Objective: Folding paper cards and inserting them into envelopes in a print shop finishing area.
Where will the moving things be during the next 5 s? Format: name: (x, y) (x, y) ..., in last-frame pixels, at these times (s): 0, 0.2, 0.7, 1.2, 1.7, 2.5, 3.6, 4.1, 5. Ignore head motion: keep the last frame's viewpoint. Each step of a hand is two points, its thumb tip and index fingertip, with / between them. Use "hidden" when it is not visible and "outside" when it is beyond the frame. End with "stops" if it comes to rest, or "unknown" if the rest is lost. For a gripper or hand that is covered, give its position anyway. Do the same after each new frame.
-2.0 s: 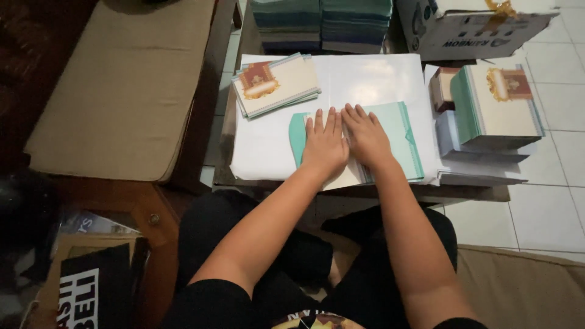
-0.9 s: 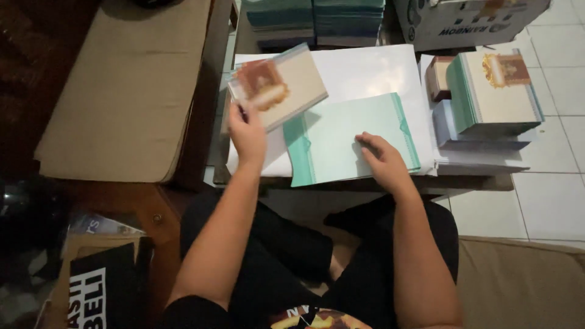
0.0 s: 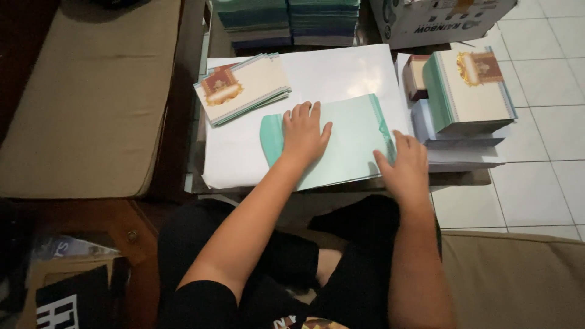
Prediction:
cream and teal folding card: (331, 143) (330, 143) (334, 143) (330, 148) (327, 142) (313, 151) (311, 150) (312, 152) (321, 158)
left hand: (330, 125)/(317, 105) (331, 126)/(322, 107) (338, 135)/(337, 121) (327, 126)/(337, 134) (321, 136)/(327, 124) (321, 134)/(324, 114) (333, 131)/(328, 112) (323, 128)/(324, 111) (322, 147)/(331, 134)
right hand: (376, 154)/(393, 134) (367, 188)/(389, 135) (383, 149)/(407, 142) (345, 173)/(351, 139) (369, 152)/(380, 126) (343, 160)/(329, 138) (338, 159)/(335, 140) (329, 168)/(343, 163) (354, 151)/(351, 153)

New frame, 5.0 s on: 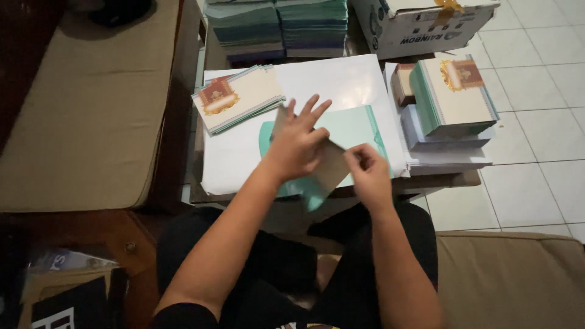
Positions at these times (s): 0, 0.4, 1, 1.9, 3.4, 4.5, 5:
cream and teal folding card: (317, 162) (310, 134) (300, 155) (301, 156) (310, 154) (298, 159) (296, 159)
left hand: (318, 151)/(326, 138) (283, 129)/(278, 118) (322, 147)/(306, 117) (309, 146)/(306, 123) (302, 146)/(315, 133) (306, 150)/(308, 131) (309, 148)/(308, 128)
right hand: (348, 154)/(346, 156) (338, 152)/(341, 146) (328, 176)/(318, 163) (332, 164)/(317, 139) (344, 160)/(346, 142) (317, 168)/(323, 146) (319, 161)/(311, 138)

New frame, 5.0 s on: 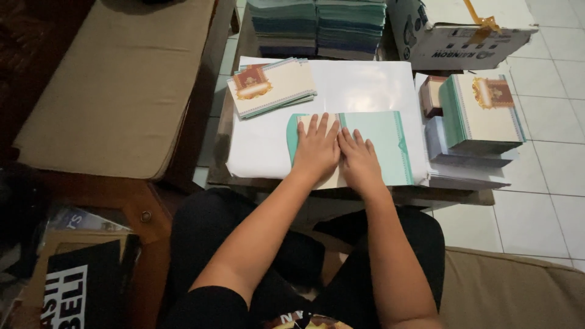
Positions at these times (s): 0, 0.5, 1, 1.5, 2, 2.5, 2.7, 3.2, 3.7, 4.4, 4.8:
cream and teal folding card: (322, 152) (323, 151) (325, 151) (327, 150) (325, 147) (313, 144) (284, 101) (271, 85) stops
cream and teal folding card: (377, 142) (377, 142) (377, 142) (377, 142) (377, 142) (377, 142) (377, 142) (348, 148) (355, 148) (353, 146) (337, 149)
left hand: (336, 143)/(337, 123) (335, 139)/(331, 118) (337, 134)/(345, 115) (343, 137)/(350, 120) (357, 192)/(357, 161) (313, 168)/(326, 151) (273, 115)/(259, 105) (279, 89)/(269, 71) (343, 190)/(366, 158) (357, 165)/(359, 153) (335, 145)/(323, 113)
right hand: (343, 157)/(338, 134) (345, 153)/(341, 130) (349, 168)/(347, 145) (357, 153)/(345, 132) (365, 150)/(356, 128) (365, 150)/(354, 133) (362, 151)/(352, 133) (356, 152)/(351, 133) (411, 148)/(413, 142) (391, 149)/(374, 141) (362, 160)/(352, 147)

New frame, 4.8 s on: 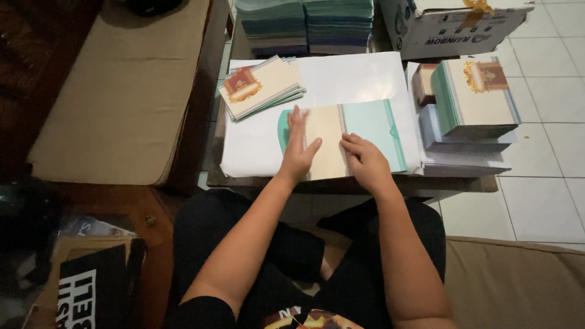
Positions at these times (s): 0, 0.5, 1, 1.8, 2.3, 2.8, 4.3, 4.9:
cream and teal folding card: (323, 143) (326, 144) (324, 146) (328, 143) (326, 146) (310, 168) (322, 140) (321, 141)
left hand: (321, 140)/(308, 110) (333, 134)/(334, 115) (334, 135)/(334, 116) (336, 132)/(335, 113) (326, 171)/(355, 137) (331, 149)/(326, 143) (331, 128)/(334, 112) (330, 127)/(331, 107)
right hand: (349, 154)/(340, 141) (349, 147)/(340, 127) (348, 152)/(341, 132) (351, 144)/(342, 123) (372, 126)/(364, 107) (374, 122)/(366, 108) (336, 141)/(338, 120) (336, 151)/(339, 130)

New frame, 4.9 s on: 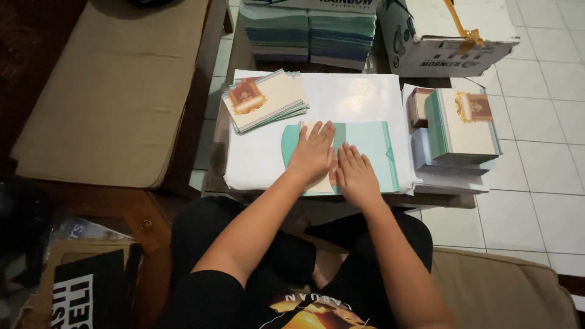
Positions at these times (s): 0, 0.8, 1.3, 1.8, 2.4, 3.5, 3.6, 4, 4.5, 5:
left hand: (333, 148)/(334, 129) (322, 149)/(328, 133) (339, 153)/(344, 148) (337, 152)/(341, 136) (332, 147)/(331, 128) (332, 149)/(340, 134) (334, 150)/(343, 133) (335, 149)/(347, 133) (332, 204)/(347, 179) (322, 193)/(343, 188)
right hand: (336, 170)/(340, 150) (322, 184)/(343, 155) (358, 162)/(356, 150) (339, 175)/(346, 155) (335, 169)/(340, 149) (337, 145)/(342, 127) (339, 152)/(345, 134) (342, 169)/(343, 149) (358, 152)/(351, 140) (357, 153)/(350, 141)

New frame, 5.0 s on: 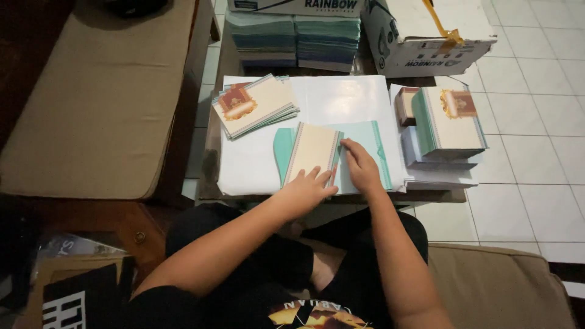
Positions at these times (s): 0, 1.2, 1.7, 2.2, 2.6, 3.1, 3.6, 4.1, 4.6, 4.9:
cream and teal folding card: (314, 156) (258, 108) stops
cream and teal folding card: (363, 139) (363, 139) (363, 139) (335, 161) (336, 160) (329, 157) (315, 160) (320, 162) stops
left hand: (317, 194)/(337, 187) (327, 290)/(317, 294) (346, 188)/(343, 182) (345, 171)/(340, 146) (344, 171)/(336, 149) (327, 150)/(333, 154) (307, 149)/(285, 120) (325, 160)/(333, 139) (331, 147)/(332, 127) (331, 143)/(332, 125)
right hand: (349, 152)/(342, 141) (342, 153)/(339, 143) (343, 156)/(340, 146) (375, 171)/(397, 158) (379, 165)/(386, 153) (335, 187)/(337, 154) (334, 178)/(335, 159) (341, 166)/(332, 145) (340, 163)/(333, 143) (338, 158)/(335, 138)

